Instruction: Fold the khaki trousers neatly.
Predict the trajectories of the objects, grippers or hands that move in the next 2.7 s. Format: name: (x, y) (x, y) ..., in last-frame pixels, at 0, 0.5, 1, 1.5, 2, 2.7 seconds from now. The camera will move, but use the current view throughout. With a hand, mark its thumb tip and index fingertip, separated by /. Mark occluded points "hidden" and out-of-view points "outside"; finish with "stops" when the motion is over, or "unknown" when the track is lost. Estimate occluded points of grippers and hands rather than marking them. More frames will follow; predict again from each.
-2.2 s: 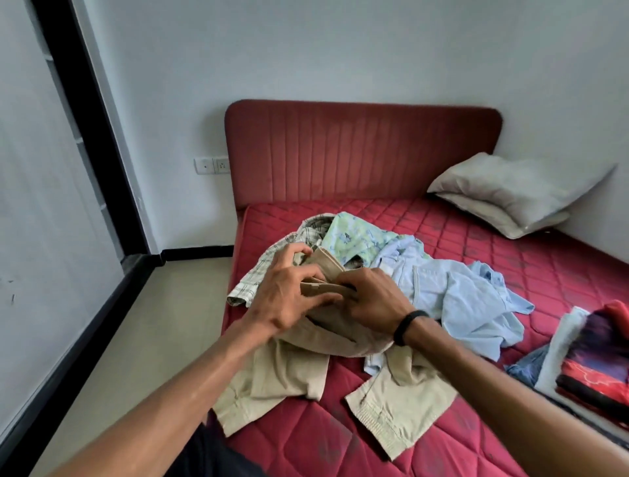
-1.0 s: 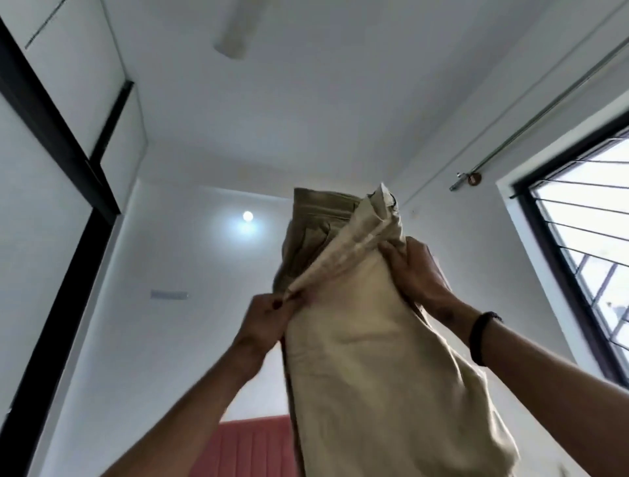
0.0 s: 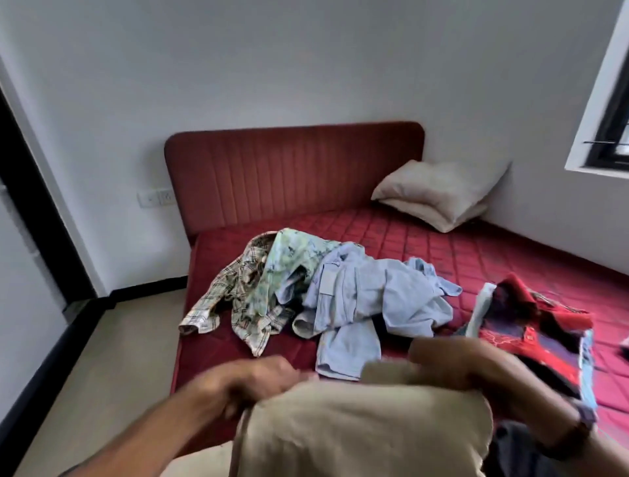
khaki trousers: (359, 431) (335, 339) (320, 356) (301, 338) (304, 378) (256, 421)
left hand: (313, 371)/(287, 408) (342, 271)/(328, 263) (258, 372)/(255, 373) (240, 411)/(249, 419) outside outside
right hand: (408, 379)/(423, 377) (391, 262)/(401, 268) (330, 376)/(312, 394) (281, 336)/(274, 330) (268, 476)/(266, 474) outside

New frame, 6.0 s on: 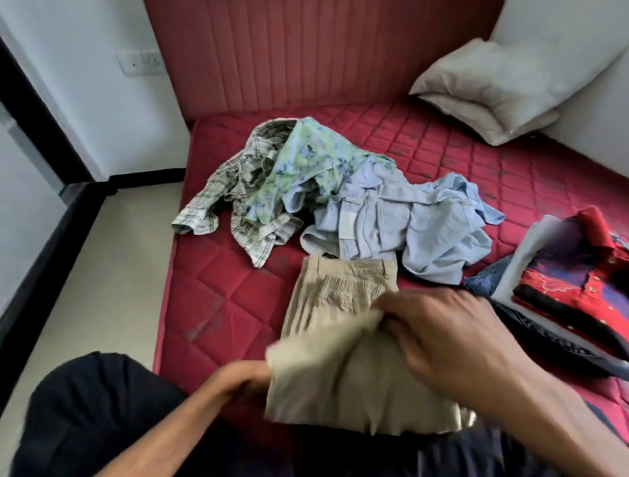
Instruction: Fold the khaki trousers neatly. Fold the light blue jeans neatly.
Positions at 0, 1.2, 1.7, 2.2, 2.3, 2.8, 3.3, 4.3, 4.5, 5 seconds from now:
khaki trousers: (349, 359) (355, 324) (480, 260) outside outside (614, 422) stops
light blue jeans: (413, 224) (413, 224) (413, 224) (413, 224) (413, 224) (413, 224) (413, 224) (391, 208) (410, 158) outside
left hand: (304, 368)/(306, 380) (328, 321)/(309, 316) outside/(614, 310) outside outside outside (366, 283)/(355, 254) (319, 171)/(311, 176) (319, 64)/(312, 79) outside
right hand: (384, 345)/(383, 325) (344, 314)/(357, 283) (567, 266)/(544, 259) outside outside outside (395, 264)/(404, 242) (441, 159)/(453, 162) (531, 6)/(569, 19) unknown

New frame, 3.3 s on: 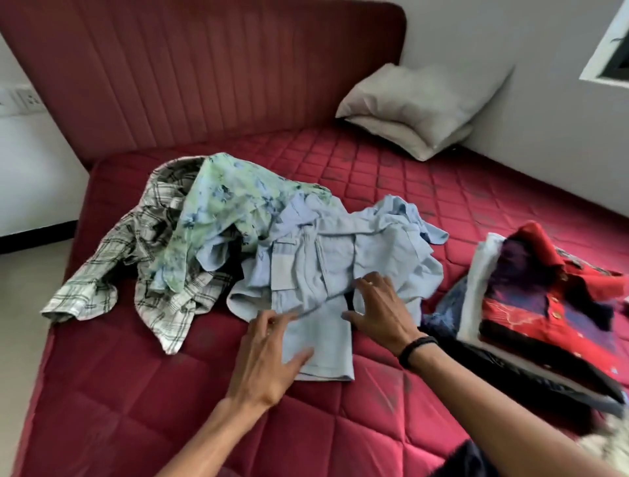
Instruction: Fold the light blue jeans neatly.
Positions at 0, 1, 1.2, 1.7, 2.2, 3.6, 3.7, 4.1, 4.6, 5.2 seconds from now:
light blue jeans: (344, 270) (333, 260) (337, 206) outside (247, 342) (241, 466) (238, 467) (229, 468) (238, 460) (243, 448)
left hand: (313, 351)/(296, 313) (230, 223)/(222, 229) (187, 91)/(186, 112) unknown
right hand: (345, 316)/(352, 286) (375, 192)/(389, 193) (446, 9)/(492, 23) unknown

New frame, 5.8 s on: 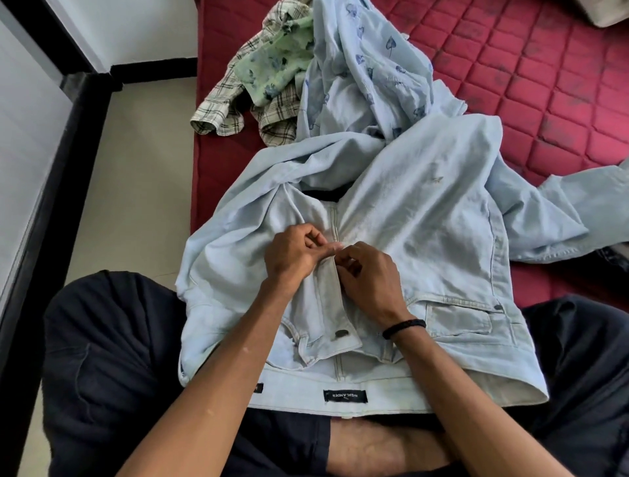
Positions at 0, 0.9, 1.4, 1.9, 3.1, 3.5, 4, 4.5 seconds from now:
light blue jeans: (364, 246) (361, 248) (363, 263) (344, 213) hidden hidden hidden (475, 259)
left hand: (346, 243)/(320, 246) (345, 257)/(325, 251) (227, 351)/(179, 316) (241, 281)/(218, 251) unknown
right hand: (336, 264)/(338, 262) (357, 362)/(351, 346) (474, 344)/(528, 321) (226, 324)/(219, 270) unknown

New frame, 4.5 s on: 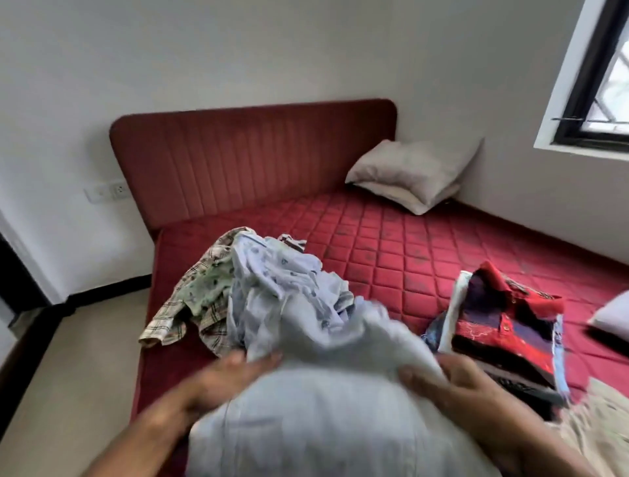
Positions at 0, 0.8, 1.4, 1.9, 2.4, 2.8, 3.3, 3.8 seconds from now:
light blue jeans: (339, 403) (384, 364) (361, 403) (348, 450) (338, 468) outside (344, 431) (351, 370)
left hand: (297, 359)/(284, 384) (337, 373)/(340, 397) (289, 409)/(307, 413) outside outside outside unknown
right hand: (398, 377)/(395, 385) (394, 385)/(417, 374) (401, 419)/(401, 360) outside outside outside unknown

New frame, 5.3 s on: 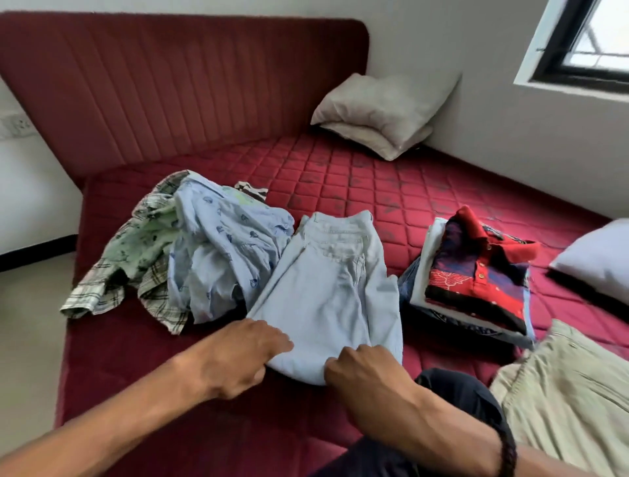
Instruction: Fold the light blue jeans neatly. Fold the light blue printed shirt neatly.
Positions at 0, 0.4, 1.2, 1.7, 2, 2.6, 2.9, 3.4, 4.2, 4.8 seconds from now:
light blue jeans: (329, 300) (268, 432) (313, 352) (354, 364) (435, 290) (628, 433) outside outside hidden hidden
light blue printed shirt: (226, 246) (226, 246) (226, 246) (226, 246) (226, 246) (226, 246) (226, 246) (226, 246) (240, 264) (223, 327)
left hand: (261, 359)/(297, 336) outside (283, 309)/(262, 295) (365, 341)/(359, 323) (400, 275)/(362, 263) (544, 391)/(516, 375) (566, 372)/(537, 361) (567, 436)/(572, 403) (185, 356)/(179, 348) (153, 374)/(169, 365)
right hand: (346, 386)/(338, 386) outside (359, 294)/(354, 289) (303, 293)/(307, 311) (448, 252)/(441, 246) outside outside (583, 446)/(585, 418) (244, 365)/(234, 340) (223, 405)/(234, 402)

